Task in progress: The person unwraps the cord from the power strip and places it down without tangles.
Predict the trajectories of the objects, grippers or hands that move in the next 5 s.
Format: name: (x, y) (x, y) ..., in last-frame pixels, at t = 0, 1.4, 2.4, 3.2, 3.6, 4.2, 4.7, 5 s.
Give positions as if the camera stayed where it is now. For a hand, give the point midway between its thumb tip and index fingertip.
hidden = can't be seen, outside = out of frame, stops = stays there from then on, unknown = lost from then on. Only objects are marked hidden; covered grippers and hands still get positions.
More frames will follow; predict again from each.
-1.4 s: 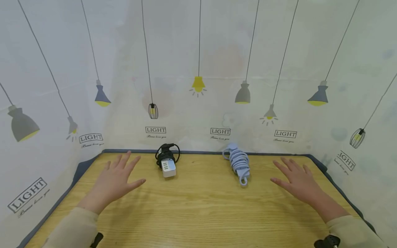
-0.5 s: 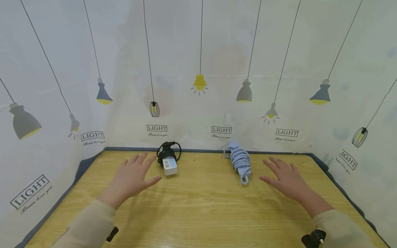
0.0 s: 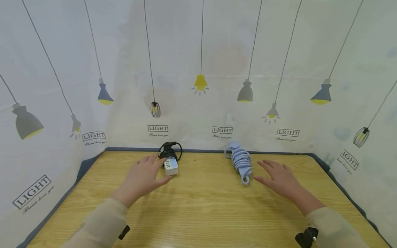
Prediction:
light blue power strip with cord: (241, 161) (241, 161) (240, 160) (238, 163) (234, 166) (226, 169) (219, 169) (215, 168)
left hand: (171, 166) (199, 172) (208, 175) (213, 177) (210, 172) stops
right hand: (254, 167) (242, 164) (242, 163) (239, 168) (235, 170) (229, 172) (222, 172) (220, 172)

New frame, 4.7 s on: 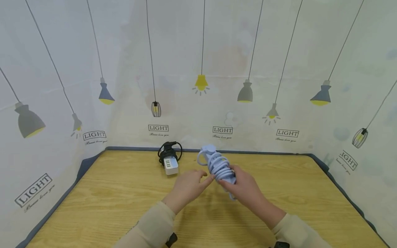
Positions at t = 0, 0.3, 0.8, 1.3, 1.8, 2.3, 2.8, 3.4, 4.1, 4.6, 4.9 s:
light blue power strip with cord: (220, 168) (216, 168) (212, 169) (210, 167) (206, 169) (202, 171) (202, 181) (207, 193) (212, 192) (214, 185) (213, 180)
left hand: (210, 173) (210, 173) (212, 171) (212, 167) (209, 168) (203, 174) (201, 180) (205, 192) (204, 185) (196, 178) (192, 175)
right hand: (223, 171) (220, 171) (217, 173) (213, 173) (209, 177) (211, 182) (220, 173) (219, 176) (226, 179) (232, 178) (232, 178)

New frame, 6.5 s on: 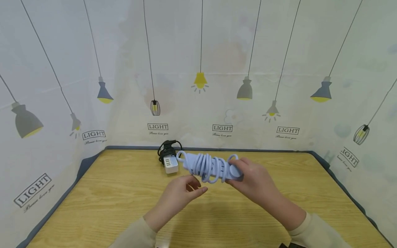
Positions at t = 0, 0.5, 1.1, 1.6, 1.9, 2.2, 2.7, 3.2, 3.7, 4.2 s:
light blue power strip with cord: (209, 167) (207, 171) (205, 178) (204, 182) (204, 183) (204, 184) (205, 189) (202, 184) stops
left hand: (205, 185) (206, 180) (212, 180) (213, 182) (211, 184) (213, 184) (214, 189) (211, 184) stops
right hand: (227, 170) (225, 174) (221, 179) (220, 182) (220, 182) (222, 183) (221, 195) (219, 186) stops

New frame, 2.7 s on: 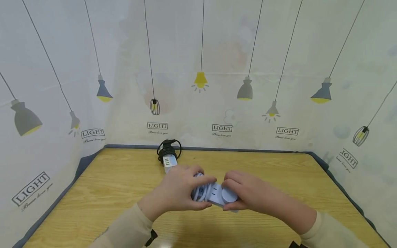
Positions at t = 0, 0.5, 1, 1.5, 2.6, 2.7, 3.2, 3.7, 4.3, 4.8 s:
left hand: (213, 189) (211, 184) (208, 185) (210, 185) (210, 181) (210, 181) (208, 185) (205, 184) (201, 183) (207, 181)
right hand: (221, 195) (219, 187) (216, 191) (218, 190) (222, 187) (223, 189) (222, 193) (222, 190) (226, 188) (226, 189)

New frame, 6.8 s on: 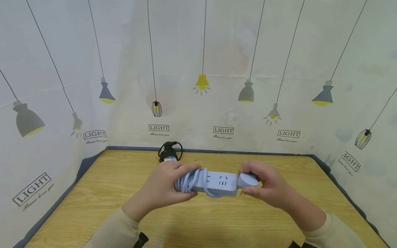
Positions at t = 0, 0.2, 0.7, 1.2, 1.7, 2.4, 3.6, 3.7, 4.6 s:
light blue power strip with cord: (200, 181) (197, 177) (194, 167) (196, 167) (198, 170) (203, 183) (207, 179) (203, 175) (182, 154)
left hand: (200, 178) (196, 175) (193, 166) (195, 166) (196, 173) (196, 183) (202, 180) (200, 175) (179, 158)
right hand: (241, 182) (242, 182) (230, 183) (215, 188) (214, 190) (223, 181) (222, 170) (221, 171) (225, 195)

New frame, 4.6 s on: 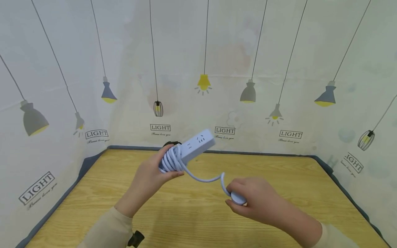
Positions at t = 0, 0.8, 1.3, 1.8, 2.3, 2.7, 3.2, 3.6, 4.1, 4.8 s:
light blue power strip with cord: (184, 154) (194, 171) (200, 184) (208, 196) (208, 188) (204, 177) (196, 161) (192, 159) (189, 162) (193, 171)
left hand: (180, 158) (191, 173) (196, 185) (203, 196) (203, 189) (199, 178) (191, 165) (188, 163) (186, 165) (190, 173)
right hand: (227, 195) (228, 187) (232, 169) (235, 162) (236, 166) (231, 179) (228, 196) (230, 197) (231, 193) (238, 176)

